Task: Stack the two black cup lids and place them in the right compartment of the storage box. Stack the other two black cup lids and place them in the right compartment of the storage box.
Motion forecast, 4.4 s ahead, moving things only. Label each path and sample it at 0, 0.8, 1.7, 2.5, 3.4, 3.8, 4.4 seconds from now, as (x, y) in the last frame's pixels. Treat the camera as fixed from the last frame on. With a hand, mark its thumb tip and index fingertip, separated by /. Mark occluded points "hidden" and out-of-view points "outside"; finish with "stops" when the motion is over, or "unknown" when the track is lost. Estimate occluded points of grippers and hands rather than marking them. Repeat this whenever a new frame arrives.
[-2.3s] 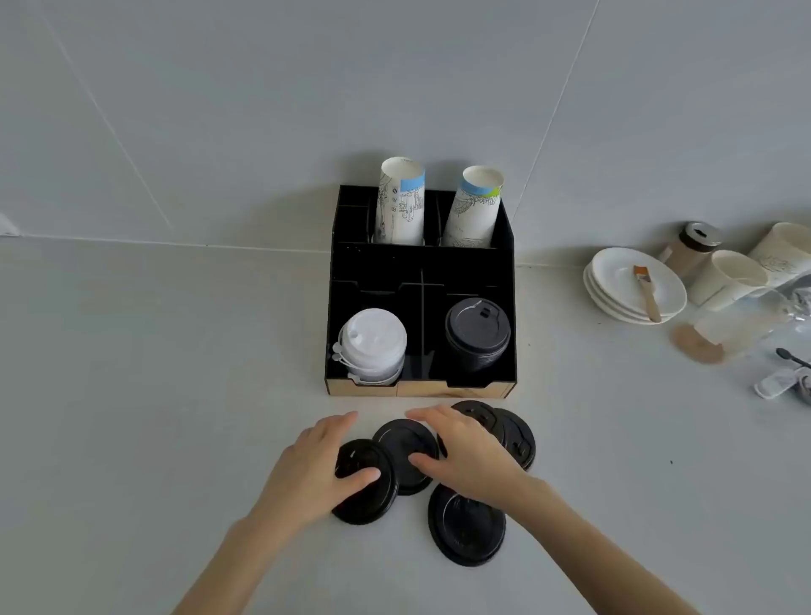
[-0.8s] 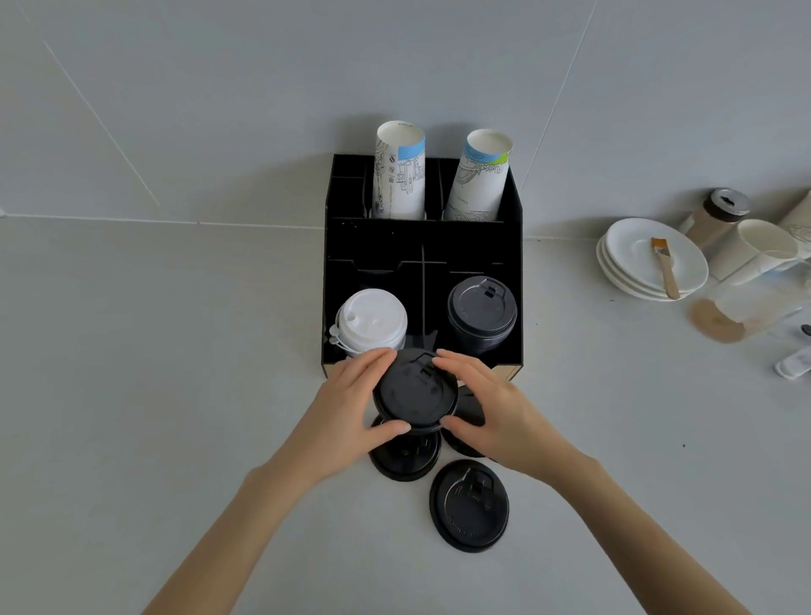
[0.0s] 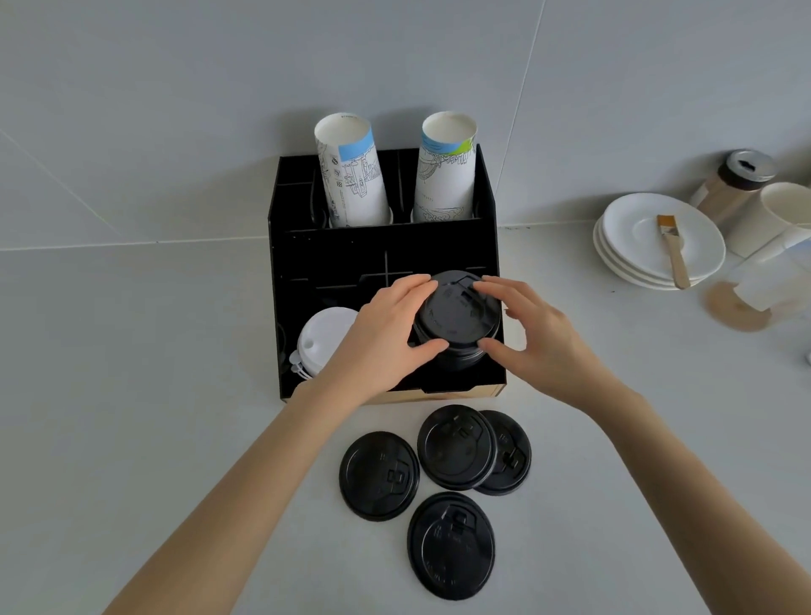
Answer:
black cup lid: (379, 476) (379, 476) (378, 478) (385, 455) (455, 311) stops
left hand: (447, 337)/(436, 274) (439, 350)/(436, 292) (376, 502)/(367, 433) (385, 484)/(376, 409) (449, 338)/(435, 273) (448, 339)/(437, 279) (444, 342)/(434, 283)
right hand: (482, 338)/(471, 284) (477, 346)/(475, 294) (400, 500)/(385, 438) (409, 480)/(392, 426) (478, 342)/(469, 298) stops

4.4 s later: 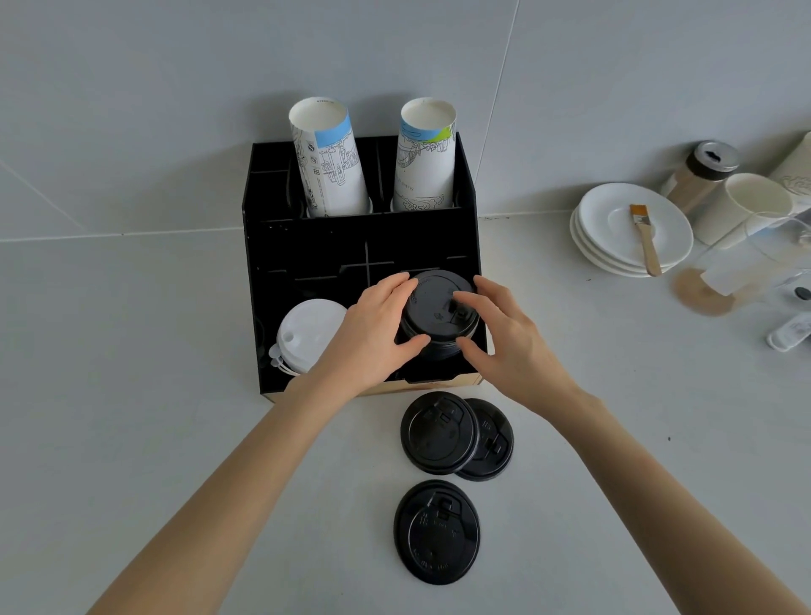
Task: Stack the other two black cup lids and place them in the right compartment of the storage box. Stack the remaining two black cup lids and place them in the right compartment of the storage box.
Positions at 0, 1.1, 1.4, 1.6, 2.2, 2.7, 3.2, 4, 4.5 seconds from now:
black cup lid: (440, 432) (442, 431) (441, 437) (435, 442) (441, 382) (444, 303) stops
left hand: (427, 332)/(416, 272) (439, 468)/(424, 399) (441, 473)/(424, 403) (438, 476)/(421, 402) (437, 405)/(424, 327) (433, 333)/(427, 268) (421, 323)/(424, 273) (425, 358)/(430, 306) (448, 450)/(452, 397)
right hand: (461, 334)/(456, 291) (460, 454)/(451, 404) (454, 463)/(450, 411) (446, 473)/(446, 416) (461, 405)/(460, 346) (472, 335)/(467, 290) (467, 335)/(463, 293) (491, 371)/(485, 326) (499, 457)/(495, 405)

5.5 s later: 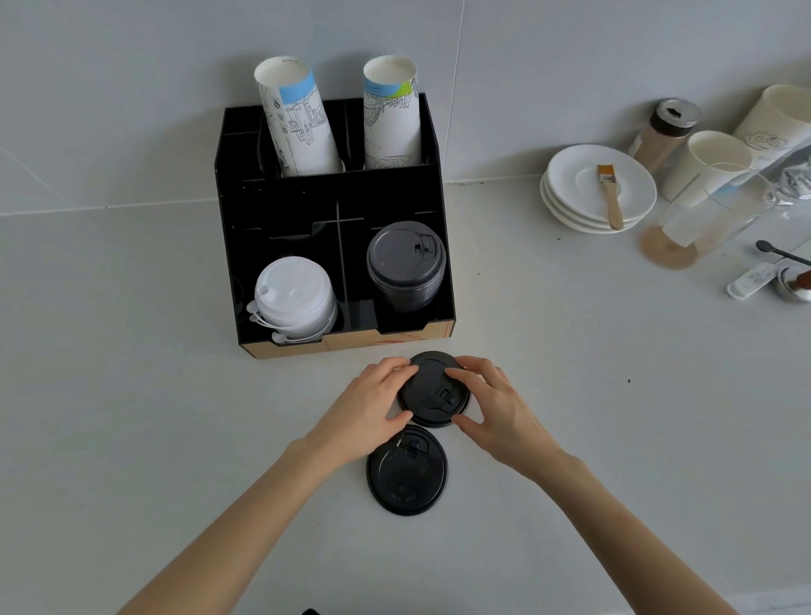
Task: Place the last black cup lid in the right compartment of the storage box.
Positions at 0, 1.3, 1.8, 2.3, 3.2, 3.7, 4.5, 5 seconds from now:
black cup lid: (433, 388) (403, 248) (406, 249) (406, 246) (401, 251) (401, 251) (401, 251) hidden
black cup lid: (407, 469) (407, 469) (407, 469) (407, 469) (407, 469) (405, 469) (393, 343) (406, 253)
left hand: (416, 407)/(420, 357) (388, 275)/(380, 219) (392, 274)/(385, 226) (392, 269)/(386, 221) (367, 437)/(363, 384) (383, 495)/(377, 433) (373, 370)/(359, 298) (397, 289)/(374, 216)
right hand: (452, 410)/(447, 365) (429, 278)/(422, 238) (429, 275)/(422, 239) (427, 270)/(422, 233) (419, 449)/(411, 387) (419, 497)/(406, 432) (406, 378)/(405, 306) (411, 289)/(420, 226)

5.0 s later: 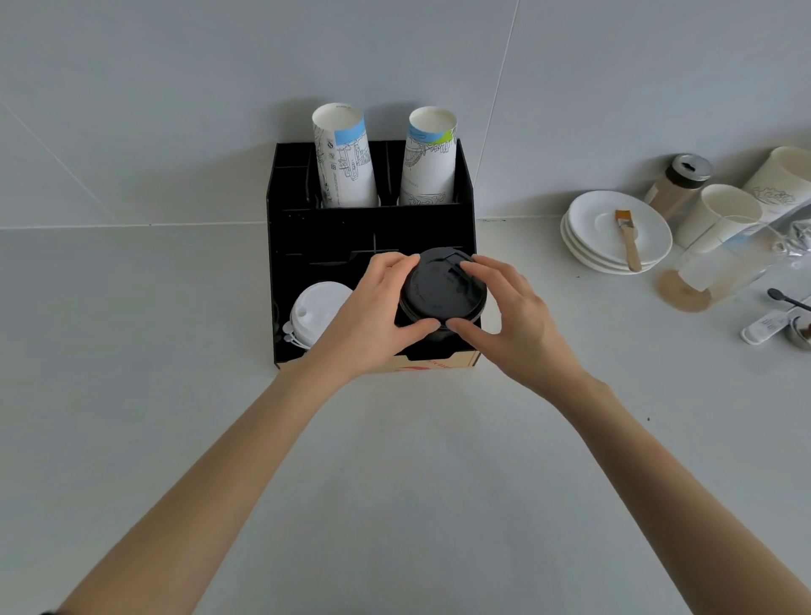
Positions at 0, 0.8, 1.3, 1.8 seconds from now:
left hand: (436, 319)/(417, 250) (436, 297)/(422, 233) (443, 293)/(431, 232) (439, 300)/(430, 249)
right hand: (450, 319)/(460, 262) (465, 305)/(468, 265) (455, 299)/(466, 256) (450, 305)/(464, 268)

